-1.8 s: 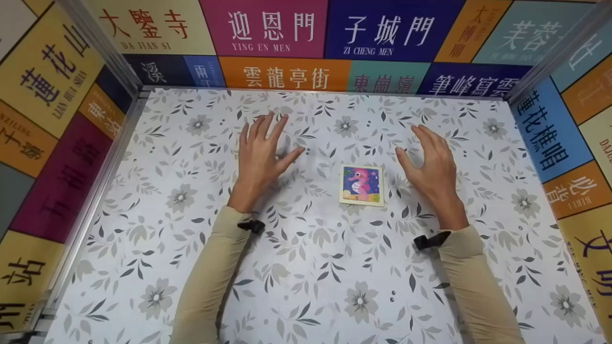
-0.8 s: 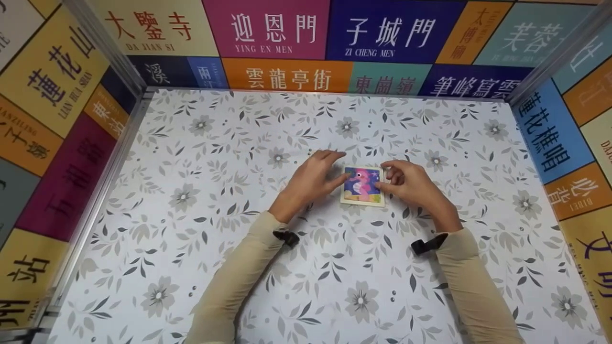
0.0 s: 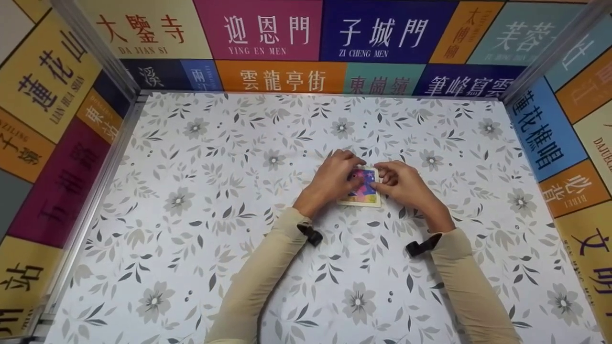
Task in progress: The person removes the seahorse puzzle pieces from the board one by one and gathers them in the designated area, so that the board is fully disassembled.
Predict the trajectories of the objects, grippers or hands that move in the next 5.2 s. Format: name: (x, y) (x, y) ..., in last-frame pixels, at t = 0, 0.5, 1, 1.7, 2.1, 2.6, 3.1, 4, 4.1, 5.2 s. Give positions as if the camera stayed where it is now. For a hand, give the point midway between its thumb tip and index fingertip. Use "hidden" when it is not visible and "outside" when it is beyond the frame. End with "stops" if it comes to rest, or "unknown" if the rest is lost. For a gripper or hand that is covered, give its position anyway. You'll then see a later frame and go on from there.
blue corner puzzle piece with white bubbles: (369, 176) (369, 176) (370, 175) (369, 176) (368, 174) (368, 175) (360, 170) (327, 171) stops
left hand: (369, 167) (370, 169) (370, 170) (372, 171) (374, 167) (374, 168) (367, 162) (332, 163) stops

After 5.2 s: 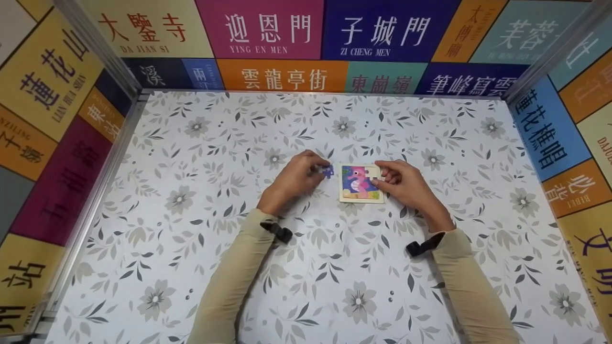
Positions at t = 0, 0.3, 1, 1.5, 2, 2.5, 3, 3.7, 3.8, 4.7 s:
left hand: (332, 166) (332, 166) (333, 162) (359, 163) (365, 165) stops

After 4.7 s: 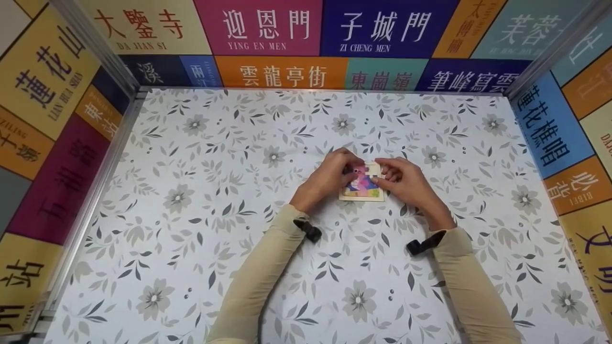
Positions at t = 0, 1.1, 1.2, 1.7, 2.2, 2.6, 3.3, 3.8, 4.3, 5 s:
pink seahorse head puzzle piece: (360, 170) (348, 162) (345, 162) (323, 165) (314, 168) (315, 169) (315, 169) (315, 170) (315, 169) hidden
left hand: (367, 165) (355, 157) (351, 158) (329, 161) (317, 163) (318, 165) (318, 164) (318, 164) (326, 163) (352, 165)

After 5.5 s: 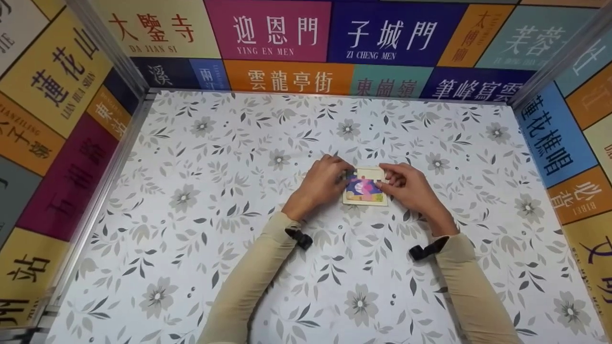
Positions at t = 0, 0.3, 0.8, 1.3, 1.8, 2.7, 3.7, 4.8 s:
green and blue corner puzzle piece: (350, 175) (350, 175) (350, 175) (351, 174) (351, 172) (353, 174) (343, 165) (305, 163)
left hand: (357, 170) (357, 171) (358, 171) (362, 171) (360, 171) (363, 172) (350, 159) (310, 159)

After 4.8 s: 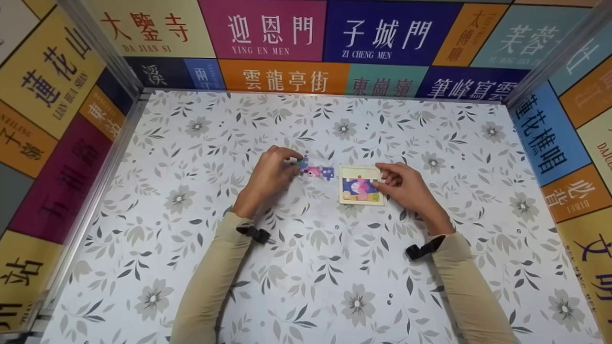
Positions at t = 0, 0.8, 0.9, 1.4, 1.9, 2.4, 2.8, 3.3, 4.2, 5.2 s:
left hand: (306, 159) (302, 165) (302, 166) (302, 166) (302, 166) (302, 166) (303, 162) (335, 169) (375, 179) (375, 180)

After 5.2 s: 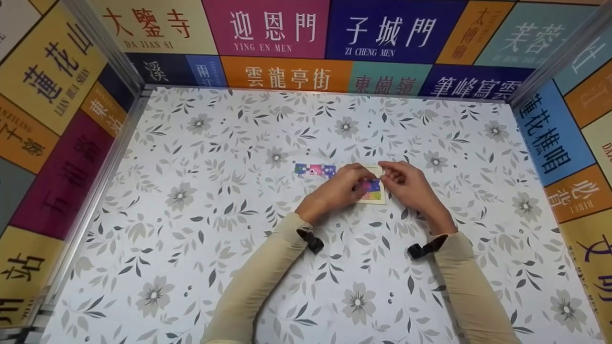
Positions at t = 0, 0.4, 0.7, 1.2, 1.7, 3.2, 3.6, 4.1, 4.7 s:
blue side-edge puzzle piece: (374, 185) (375, 184) (375, 184) (375, 184) (375, 183) (374, 183) (374, 182) (375, 178) (363, 174)

